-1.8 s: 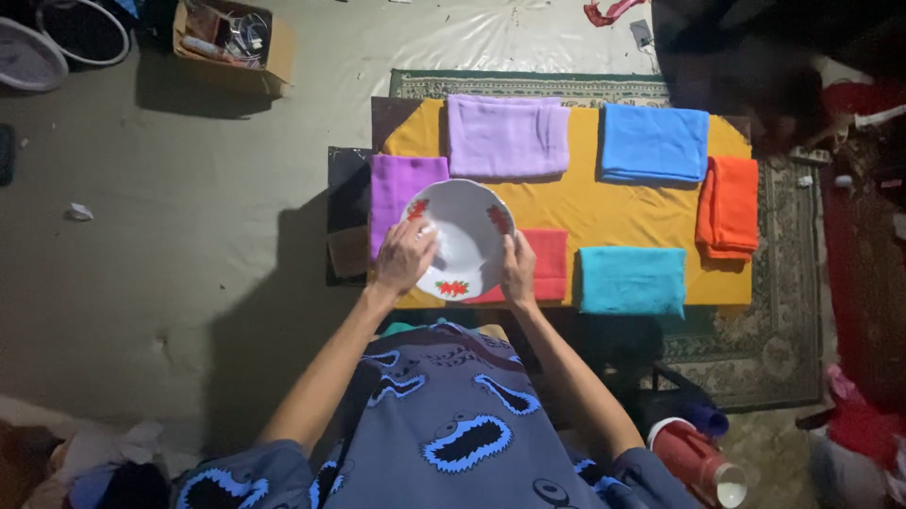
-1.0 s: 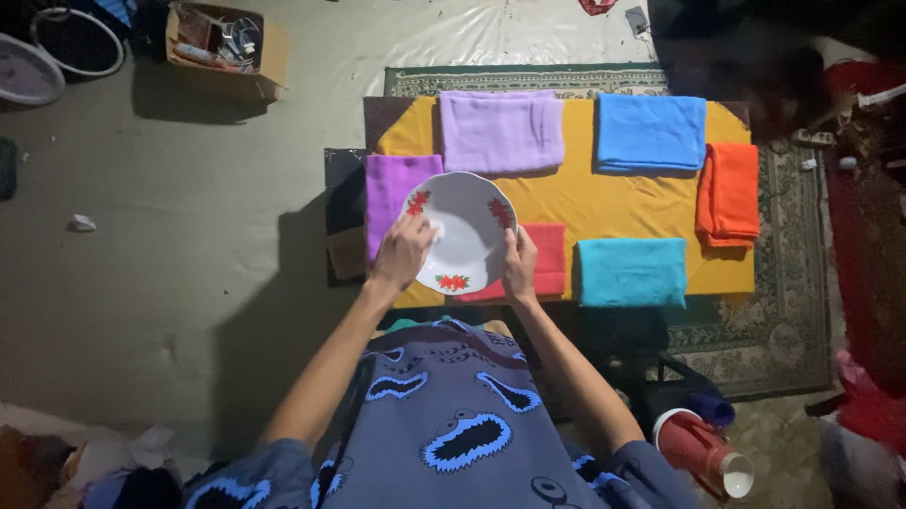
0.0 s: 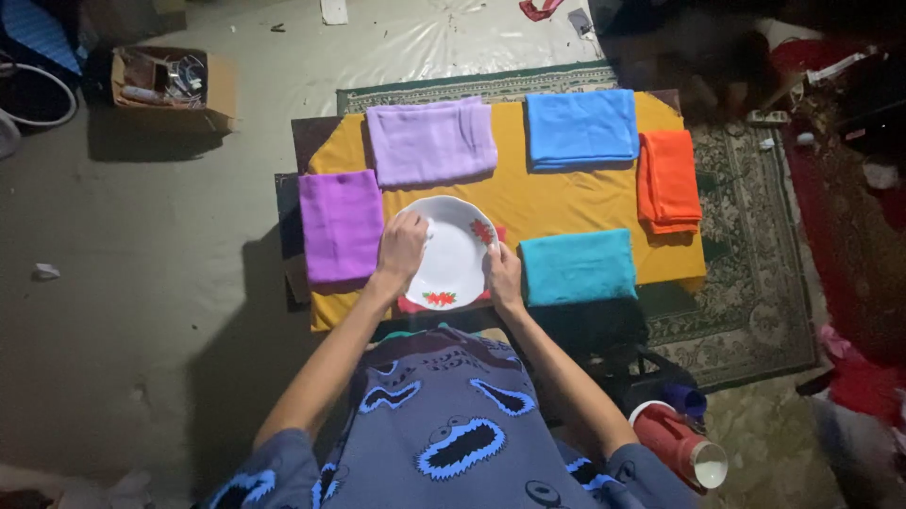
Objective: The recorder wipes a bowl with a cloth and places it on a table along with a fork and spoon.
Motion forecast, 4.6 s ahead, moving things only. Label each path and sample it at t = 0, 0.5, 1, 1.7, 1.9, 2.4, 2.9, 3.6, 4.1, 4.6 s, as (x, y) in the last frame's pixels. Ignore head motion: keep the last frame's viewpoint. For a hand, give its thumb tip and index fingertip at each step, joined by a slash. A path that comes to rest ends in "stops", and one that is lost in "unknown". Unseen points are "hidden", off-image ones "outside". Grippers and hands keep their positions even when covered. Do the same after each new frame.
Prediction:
white bowl with red flowers: (443, 253) (441, 257) (414, 245) (358, 259) (343, 261) (353, 255) (369, 265) (445, 234) (445, 225) (391, 256)
crumpled white wiping cloth: (429, 229) (425, 234) (390, 244) (343, 279) (355, 264) (331, 265) (364, 235) (430, 247) (433, 248) (362, 244)
left hand: (423, 237)/(426, 231) (421, 238)/(421, 234) (382, 247)/(385, 246) (335, 284)/(336, 278) (346, 267)/(349, 260) (322, 266)/(325, 263) (355, 240)/(358, 232) (417, 250)/(423, 248) (426, 249)/(427, 247) (357, 247)/(363, 244)
right hand: (492, 245)/(483, 254) (487, 245)/(480, 253) (464, 233)/(453, 236) (404, 235)/(395, 239) (393, 239)/(384, 242) (401, 240)/(392, 241) (415, 247)/(407, 244) (489, 219)/(479, 220) (492, 206)/(480, 208) (429, 223)/(420, 228)

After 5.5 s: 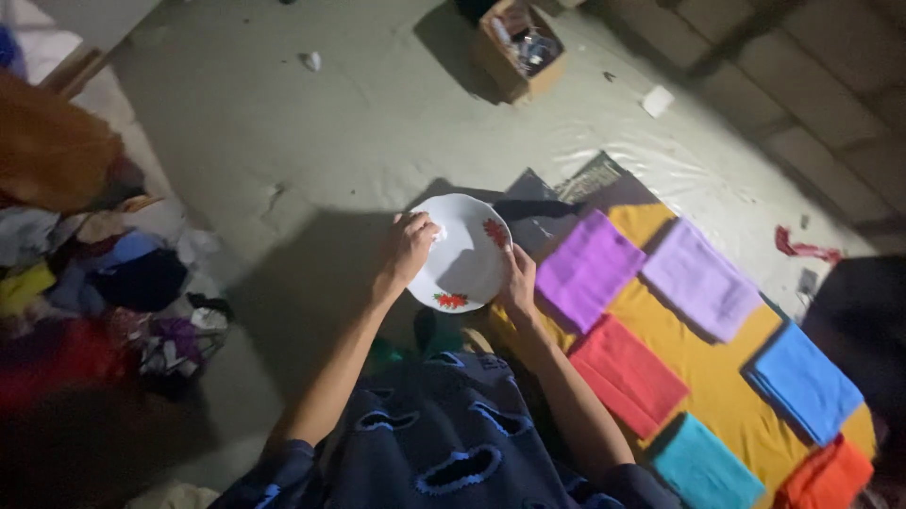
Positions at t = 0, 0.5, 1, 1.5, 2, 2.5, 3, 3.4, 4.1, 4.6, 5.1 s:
white bowl with red flowers: (456, 253) (409, 181) (437, 122) (484, 77) (533, 74) (615, 77) (648, 118) (671, 159) (594, 213) (573, 218) (556, 198)
crumpled white wiping cloth: (439, 233) (385, 173) (413, 93) (500, 23) (521, 35) (615, 37) (705, 95) (678, 129) (650, 204) (573, 191) (601, 182)
left hand: (431, 232)/(438, 230) (379, 171)/(386, 172) (405, 87)/(414, 92) (488, 21)/(497, 26) (517, 27)/(521, 35) (613, 27)/(615, 32) (691, 92)/(700, 92) (679, 124)/(678, 129) (645, 189)/(644, 204) (576, 185)/(574, 190) (595, 175)/(603, 182)
right hand: (506, 247)/(493, 245) (451, 166)/(439, 178) (484, 113)/(473, 116) (529, 83)/(517, 87) (567, 93)/(554, 91) (642, 105)/(621, 104) (664, 151)/(648, 148) (657, 185)/(650, 179) (564, 230)/(564, 231) (559, 256)/(549, 246) (542, 229)/(529, 220)

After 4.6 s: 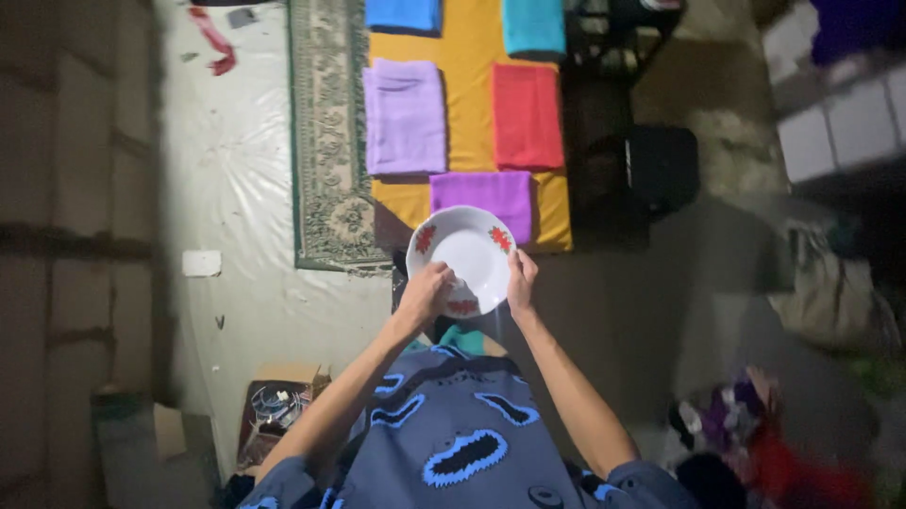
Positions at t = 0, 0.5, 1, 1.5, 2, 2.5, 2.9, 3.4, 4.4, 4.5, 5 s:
white bowl with red flowers: (462, 262) (457, 288) (501, 240) (482, 224) (475, 221) (481, 210) (470, 207) stops
crumpled white wiping cloth: (453, 283) (430, 264) (420, 261) (422, 256) (423, 251) (425, 246) (474, 263) (535, 289) (627, 250) (639, 236) (637, 171)
left hand: (447, 285)/(451, 283) (429, 278)/(427, 268) (435, 258)/(426, 238) (443, 243)/(438, 220) (437, 233)/(432, 216) (437, 231)/(430, 219) (484, 256)/(480, 238) (564, 297)/(572, 273) (679, 237)/(685, 226) (696, 208)/(703, 196) (707, 135)/(712, 112)
right hand: (514, 248)/(508, 261) (502, 279)/(502, 294) (550, 235)/(539, 236) (524, 214)/(520, 215) (515, 214)/(513, 210) (522, 204)/(537, 185) (508, 253)/(513, 228) (575, 287)/(577, 273) (694, 231)/(685, 227) (707, 207)/(700, 204) (733, 157)/(740, 149)

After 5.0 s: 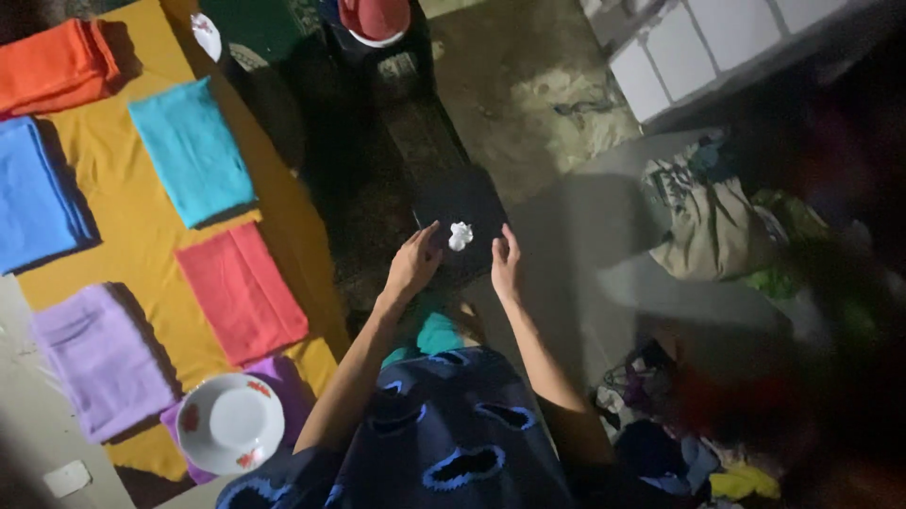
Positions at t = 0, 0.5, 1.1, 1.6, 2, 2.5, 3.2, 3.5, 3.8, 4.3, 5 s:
left hand: (438, 254)/(435, 222) (312, 194)/(293, 164) (185, 93)/(149, 61) outside outside outside outside outside outside outside (53, 64)/(57, 79)
right hand: (495, 240)/(502, 222) (379, 151)/(386, 124) (260, 40)/(257, 9) outside outside outside outside outside outside outside (34, 48)/(30, 65)

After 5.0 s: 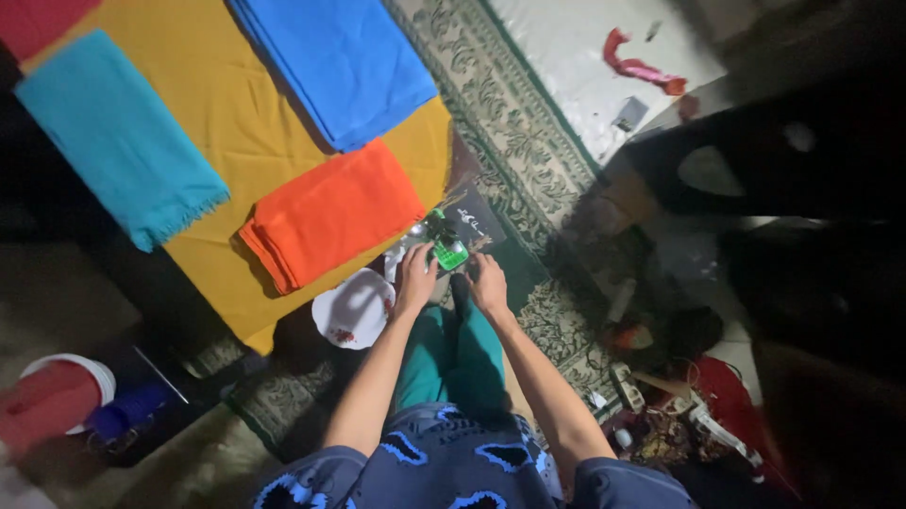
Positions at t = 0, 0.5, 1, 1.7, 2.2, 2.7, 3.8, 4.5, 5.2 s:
metal fork: hidden hidden hidden (418, 275) (362, 336) (318, 352) outside outside outside
metal spoon: hidden hidden (464, 251) (495, 266) (543, 317) (492, 368) outside outside outside
left hand: (435, 259)/(431, 243) (441, 247)/(432, 244) (442, 267)/(434, 245) (422, 286)/(415, 282) (348, 339)/(345, 335) (306, 350)/(306, 339) outside outside outside
right hand: (465, 273)/(469, 254) (456, 261)/(460, 253) (462, 265)/(464, 260) (504, 283)/(510, 278) (576, 286)/(573, 281) (485, 378)/(480, 348) outside outside outside

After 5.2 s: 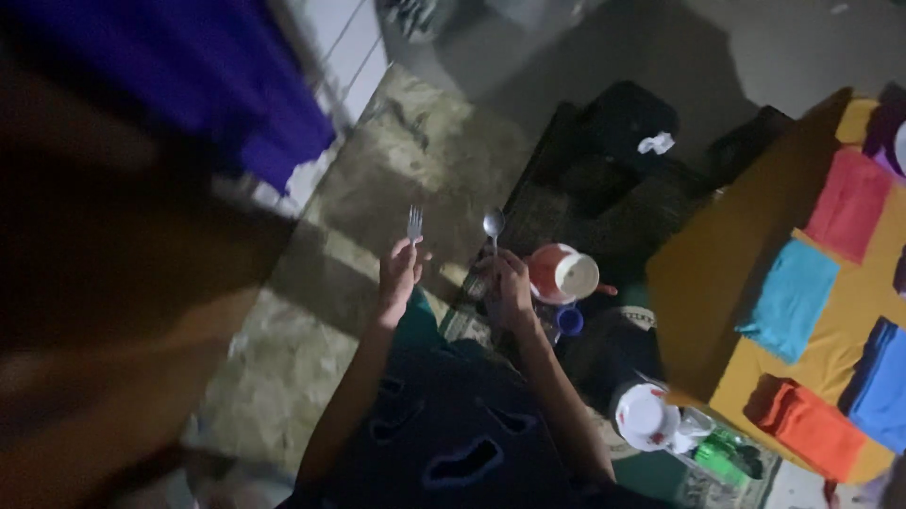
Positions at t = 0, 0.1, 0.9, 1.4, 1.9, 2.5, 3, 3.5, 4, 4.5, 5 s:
metal fork: (413, 238) (421, 210) (517, 39) outside outside outside outside outside outside outside outside
metal spoon: (494, 238) (501, 216) (597, 70) outside outside outside outside outside outside outside outside
left hand: (413, 245)/(421, 238) (420, 217)/(429, 212) (516, 36)/(521, 43) outside outside outside outside outside outside outside outside
right hand: (491, 263)/(482, 262) (501, 236)/(490, 241) (587, 84)/(578, 82) outside outside outside outside outside outside outside outside

